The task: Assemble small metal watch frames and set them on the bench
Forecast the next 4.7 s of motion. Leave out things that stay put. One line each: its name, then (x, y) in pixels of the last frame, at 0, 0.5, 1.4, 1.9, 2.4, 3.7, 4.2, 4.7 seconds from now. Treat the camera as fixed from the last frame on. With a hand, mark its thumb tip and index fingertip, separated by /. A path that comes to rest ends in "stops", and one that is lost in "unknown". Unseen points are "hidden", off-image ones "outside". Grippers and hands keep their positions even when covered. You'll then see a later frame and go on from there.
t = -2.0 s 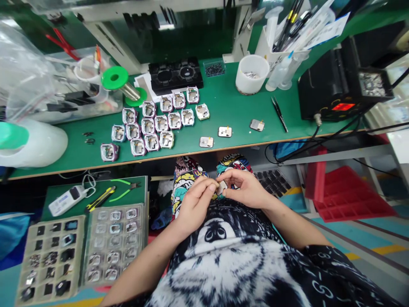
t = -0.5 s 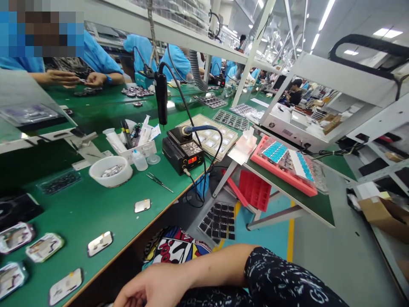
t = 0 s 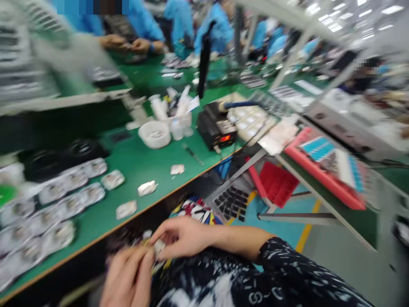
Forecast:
small silver watch display module: (158, 248) (151, 251) (151, 249) (166, 186) (159, 183) hidden (157, 185) (157, 185)
small silver watch display module: (147, 188) (147, 188) (147, 188) (147, 188) (147, 188) (150, 197) (155, 247) (153, 245)
right hand: (151, 274)/(149, 250) (150, 261)/(147, 245) (155, 254)/(150, 240) (168, 190)/(167, 182) (160, 190)/(160, 179) (146, 201)/(152, 194) unknown

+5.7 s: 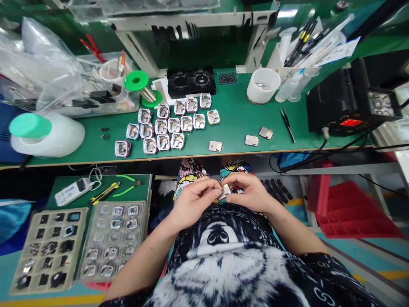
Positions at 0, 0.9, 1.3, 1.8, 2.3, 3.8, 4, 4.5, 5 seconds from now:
small silver watch display module: (225, 190) (223, 194) (223, 195) (222, 196) (221, 195) (218, 191) (218, 191) (225, 187) (234, 142)
left hand: (221, 189)/(221, 196) (217, 193)/(221, 188) (217, 199)/(223, 197) (215, 201)/(219, 200) (216, 196)/(217, 203) (214, 185)/(214, 194) (215, 186)/(215, 194) (210, 185)/(206, 192) (212, 199)/(210, 196)
right hand: (224, 200)/(221, 186) (224, 203)/(221, 188) (223, 205)/(218, 191) (222, 205)/(218, 193) (221, 204)/(218, 191) (218, 201)/(217, 186) (218, 201)/(217, 186) (225, 193)/(227, 179) (232, 148)/(239, 139)

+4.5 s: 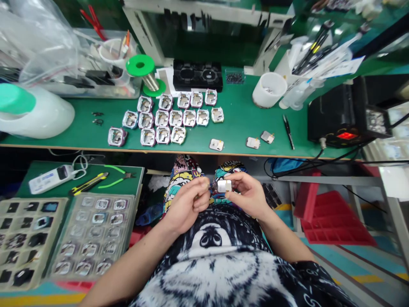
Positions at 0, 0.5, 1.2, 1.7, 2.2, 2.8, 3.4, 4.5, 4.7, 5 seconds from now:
small silver watch display module: (224, 186) (238, 141) hidden hidden (238, 141) stops
small silver watch display module: (217, 144) (217, 144) (217, 144) (215, 145) (209, 173) (213, 187) (219, 186) stops
left hand: (209, 183)/(205, 189) (210, 197)/(208, 194) (213, 189)/(214, 189) (204, 180)/(209, 178) (190, 167)/(199, 177) (207, 183)/(204, 190) (208, 178)/(208, 187) (216, 189)/(217, 196) (215, 187)/(217, 193) (213, 185)/(215, 192)
right hand: (224, 192)/(226, 178) (234, 147)/(242, 139) (220, 150)/(231, 135) (215, 150)/(220, 142) (211, 176)/(211, 166) (217, 190)/(216, 179) (219, 195)/(217, 178) (222, 199)/(216, 185) stops

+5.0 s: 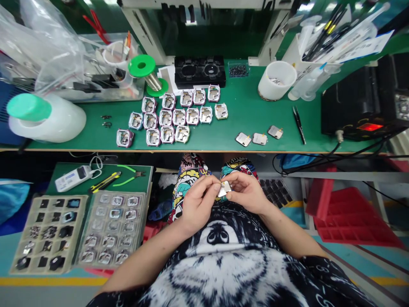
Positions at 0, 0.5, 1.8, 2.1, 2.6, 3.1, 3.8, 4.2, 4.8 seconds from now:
small silver watch display module: (224, 188) (221, 188) (219, 138) stops
left hand: (218, 185)/(220, 192) (211, 178)/(213, 185) (179, 166)/(176, 179) (179, 164)/(186, 166) (193, 165)/(201, 168) (200, 168)/(198, 176) (207, 172)/(206, 179) (208, 172)/(208, 177) (209, 171)/(211, 177)
right hand: (224, 199)/(222, 182) (223, 199)/(221, 183) (218, 140)/(223, 130) (207, 171)/(200, 161) (196, 184)/(195, 182) (196, 194)/(193, 193) (205, 195)/(205, 198) (206, 188)/(205, 193) (210, 173)/(210, 175)

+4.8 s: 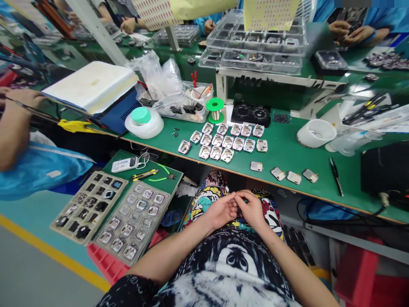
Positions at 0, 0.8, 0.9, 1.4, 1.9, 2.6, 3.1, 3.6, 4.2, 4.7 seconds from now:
left hand: (235, 193)/(236, 199) (238, 191)/(236, 198) (238, 191)/(236, 199) (235, 191)/(230, 201) (234, 193)/(230, 199) (189, 169)/(186, 170) (196, 178)/(192, 179) unknown
right hand: (236, 195)/(235, 198) (236, 192)/(231, 192) (236, 192)/(230, 193) (232, 194)/(227, 198) (237, 193)/(231, 195) (234, 193)/(232, 198) (230, 199)/(228, 197) (228, 195)/(227, 197) (229, 194)/(228, 197) (250, 213)/(246, 212)

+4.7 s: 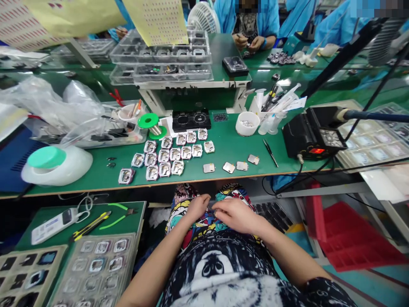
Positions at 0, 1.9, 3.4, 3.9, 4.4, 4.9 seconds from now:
small silver watch display module: (229, 167) (229, 173) (216, 207) (206, 208) (211, 208) (211, 207)
left hand: (209, 199)/(212, 200) (211, 203)/(211, 205) (213, 209)/(214, 209) (203, 208)/(203, 212) (207, 209)/(207, 211) (206, 211)/(207, 213)
right hand: (218, 212)/(214, 214) (228, 174)/(229, 168) (215, 213)/(214, 203) (210, 207)/(209, 206) (210, 208)/(212, 213) (211, 207)/(214, 211)

